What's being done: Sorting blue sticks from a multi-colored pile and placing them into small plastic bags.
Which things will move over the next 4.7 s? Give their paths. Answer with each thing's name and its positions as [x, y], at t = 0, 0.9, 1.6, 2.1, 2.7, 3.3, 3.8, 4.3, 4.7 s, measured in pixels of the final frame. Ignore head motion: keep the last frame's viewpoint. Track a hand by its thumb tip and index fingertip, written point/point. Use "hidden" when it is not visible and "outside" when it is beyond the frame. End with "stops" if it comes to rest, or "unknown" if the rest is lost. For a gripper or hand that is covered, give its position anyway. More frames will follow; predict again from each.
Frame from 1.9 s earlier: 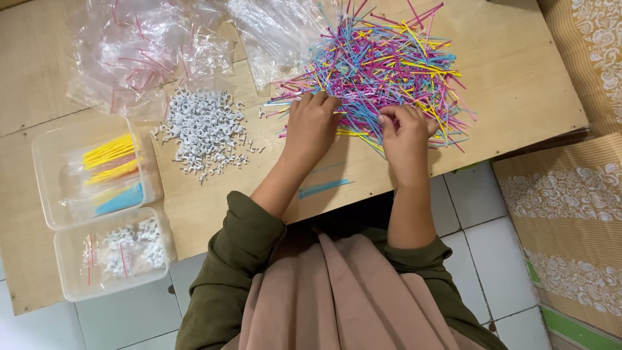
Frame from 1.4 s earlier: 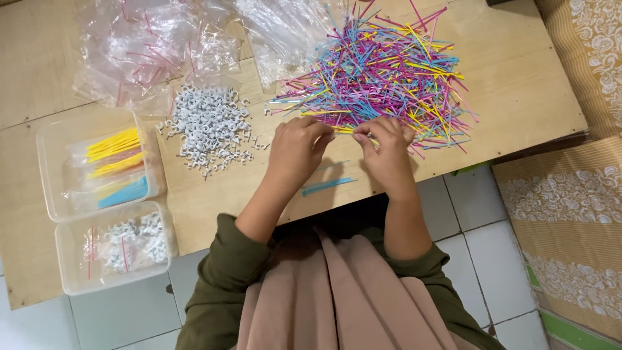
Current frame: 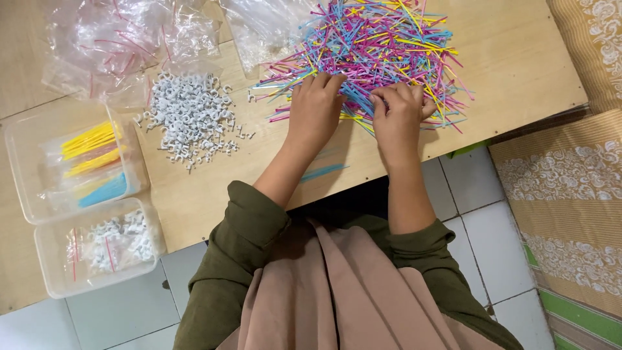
thin blue stick: hidden [351, 101] [318, 133] [303, 167] [325, 153] hidden hidden hidden hidden
thin blue stick: hidden hidden hidden hidden hidden hidden [359, 105] [313, 149] [313, 160]
left hand: [341, 96]/[345, 80] [327, 95]/[330, 93] [300, 137]/[302, 137] [290, 176]/[289, 171] [312, 151]/[314, 144] [348, 105]/[350, 91] [346, 105]/[348, 103] [297, 156]/[299, 152] [297, 174]/[300, 169]
right hand: [368, 96]/[371, 95] [371, 107]/[372, 106] [323, 139]/[323, 122] [315, 169]/[316, 167] [373, 125]/[373, 121] [372, 109]/[376, 107] [365, 105]/[369, 103] [324, 148]/[327, 147] [323, 163]/[322, 162]

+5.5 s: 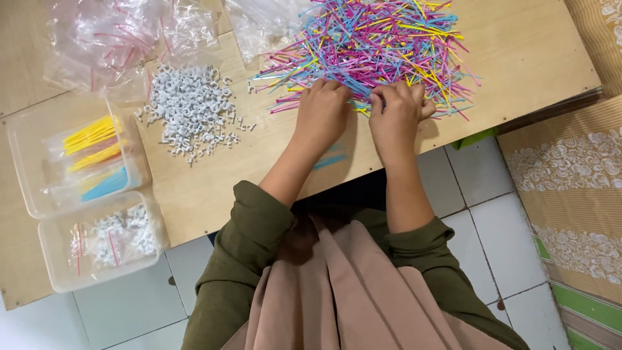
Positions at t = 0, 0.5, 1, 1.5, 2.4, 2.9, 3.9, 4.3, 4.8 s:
thin blue stick: hidden hidden [356, 106] [316, 154] hidden hidden hidden hidden hidden
left hand: [347, 106]/[348, 99] [338, 88]/[341, 55] [325, 106]/[330, 83] [295, 165]/[295, 164] [318, 130]/[316, 112] [334, 101]/[331, 90] [323, 71]/[324, 49] [327, 73]/[334, 68] [326, 70]/[323, 43]
right hand: [370, 97]/[373, 95] [374, 99]/[376, 95] [372, 112]/[374, 111] [334, 152]/[335, 150] [351, 123]/[353, 116] [356, 84]/[352, 78] [377, 46]/[375, 45] [354, 74]/[355, 69] [357, 74]/[358, 72]

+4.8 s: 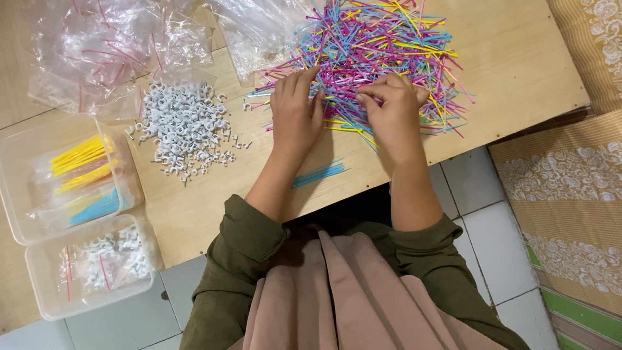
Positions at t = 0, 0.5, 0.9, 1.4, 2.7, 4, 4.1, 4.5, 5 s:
thin blue stick: hidden [369, 97] [337, 143] [316, 170] [321, 166] hidden hidden hidden hidden
thin blue stick: hidden hidden hidden hidden hidden hidden hidden [348, 115] [330, 136]
left hand: [323, 93]/[321, 67] [325, 106]/[327, 83] [311, 153]/[315, 149] [293, 175]/[293, 167] [316, 142]/[322, 143] [339, 117]/[342, 104] [338, 113]/[342, 99] [345, 114]/[343, 115] [315, 136]/[315, 136]
right hand: [355, 97]/[355, 95] [384, 96]/[387, 95] [356, 138]/[360, 136] [333, 155]/[333, 151] [340, 141]/[345, 139] [359, 113]/[363, 115] [361, 112]/[363, 113] [348, 112]/[352, 112] [346, 135]/[356, 111]

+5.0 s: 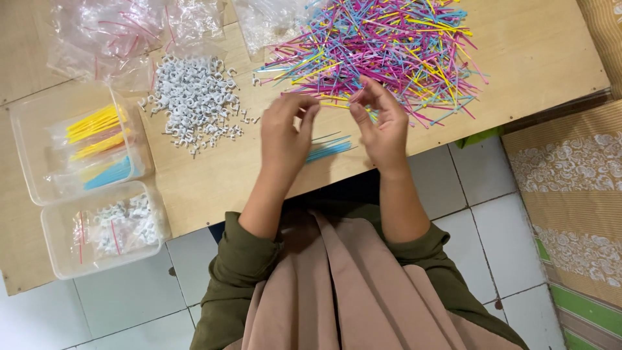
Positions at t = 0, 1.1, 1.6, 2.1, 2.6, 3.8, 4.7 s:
thin blue stick: hidden [361, 101] [353, 108] [313, 141] [322, 139] hidden hidden
left hand: [319, 105]/[320, 103] [353, 104]/[357, 101] [357, 114]/[365, 98] [309, 146]/[306, 141] [312, 151]/[309, 143] [338, 116]/[342, 111] [300, 176]/[284, 154]
right hand: [350, 104]/[361, 80] [362, 107]/[364, 104] [350, 107]/[352, 104] [314, 137]/[313, 133] [339, 133]/[340, 133] [345, 108]/[351, 109] [328, 163]/[335, 132]

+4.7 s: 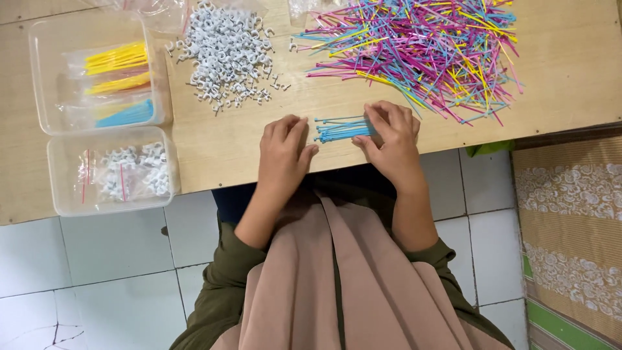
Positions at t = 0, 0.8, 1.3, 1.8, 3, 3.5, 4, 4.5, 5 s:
small clear plastic bag: hidden hidden hidden outside [379, 28] [349, 108] [327, 113] [311, 125] [314, 119]
small bunch of blue sticks: [343, 130] [344, 127] [357, 126] stops
left hand: [319, 147]/[307, 120] [337, 141]/[307, 104] [328, 40]/[310, 14] [308, 17]/[312, 17] [340, 65]/[337, 42] [311, 139]/[314, 119] [302, 145]/[285, 101] [309, 160]/[311, 156] [302, 158]/[310, 160]
right hand: [350, 137]/[364, 106] [356, 132]/[366, 99] [340, 43]/[337, 9] [314, 12]/outside outside/[398, 10] [390, 56]/[384, 85] [374, 106]/[374, 106] [341, 152]/[343, 146] [333, 164]/[336, 166]

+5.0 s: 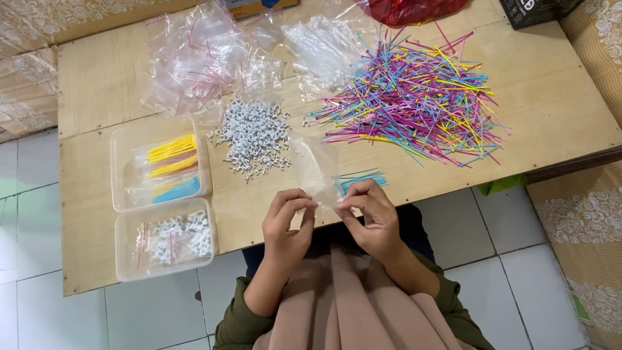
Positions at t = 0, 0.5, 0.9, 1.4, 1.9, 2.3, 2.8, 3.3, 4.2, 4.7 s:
small clear plastic bag: [317, 173] [318, 173] [328, 188] [329, 201] [313, 148] [307, 139] [312, 154] [312, 159] [324, 199] [324, 198]
left hand: [311, 204]/[316, 204] [301, 200]/[302, 199] [308, 216]/[309, 212] [318, 219]/[330, 226] [305, 178]/[298, 182] [297, 171]/[292, 175] [325, 179]/[322, 188] [332, 188]/[329, 186] [298, 201]/[303, 194] [290, 198]/[303, 193]
right hand: [336, 206]/[337, 207] [344, 203]/[342, 200] [360, 206]/[365, 196] [371, 219]/[368, 196] [340, 163]/[349, 166] [340, 157]/[352, 152] [336, 180]/[336, 175] [366, 189]/[358, 164] [358, 228]/[338, 206] [366, 242]/[335, 212]

